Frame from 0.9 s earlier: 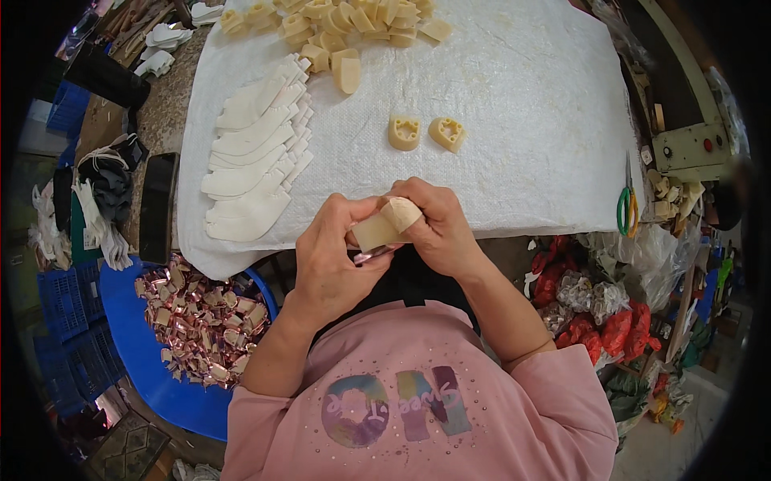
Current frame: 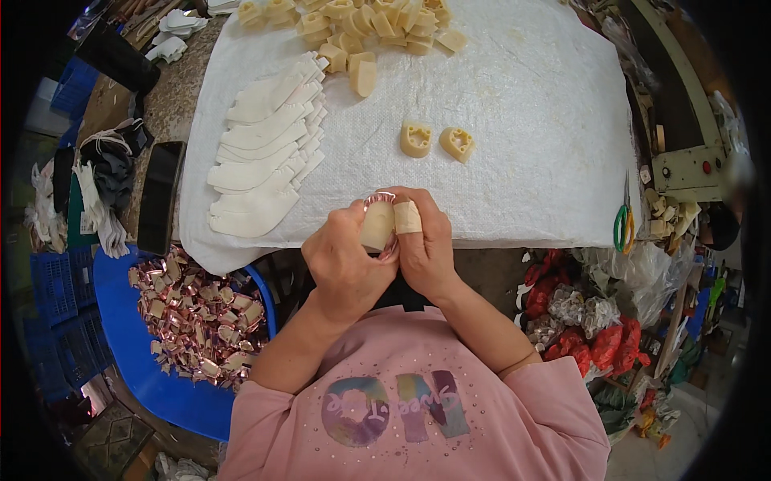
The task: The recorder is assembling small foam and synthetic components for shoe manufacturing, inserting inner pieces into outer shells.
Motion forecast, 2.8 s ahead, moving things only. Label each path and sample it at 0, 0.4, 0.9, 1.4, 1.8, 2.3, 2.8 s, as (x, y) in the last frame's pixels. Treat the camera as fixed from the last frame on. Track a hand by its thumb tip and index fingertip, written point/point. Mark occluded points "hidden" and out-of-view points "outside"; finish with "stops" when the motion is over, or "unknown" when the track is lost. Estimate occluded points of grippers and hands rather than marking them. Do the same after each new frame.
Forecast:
beige heel block with metallic pink wrap: (378, 224) (306, 224) hidden hidden hidden hidden hidden
curved pink wrap strip with white backing: (255, 218) (255, 218) (255, 218) (243, 218) (245, 228) (247, 241) (282, 147)
left hand: (397, 223)/(366, 208) (320, 222)/(285, 207) (168, 292)/(149, 280) (218, 228)/(209, 202) (223, 243)/(222, 233) (229, 252)/(226, 244) (267, 236)/(265, 221)
right hand: (397, 209)/(379, 195) (387, 180)/(368, 159) (312, 217)/(289, 199) (277, 228)/(275, 219) (278, 231)/(278, 222) (276, 230)/(270, 220) (310, 170)/(299, 158)

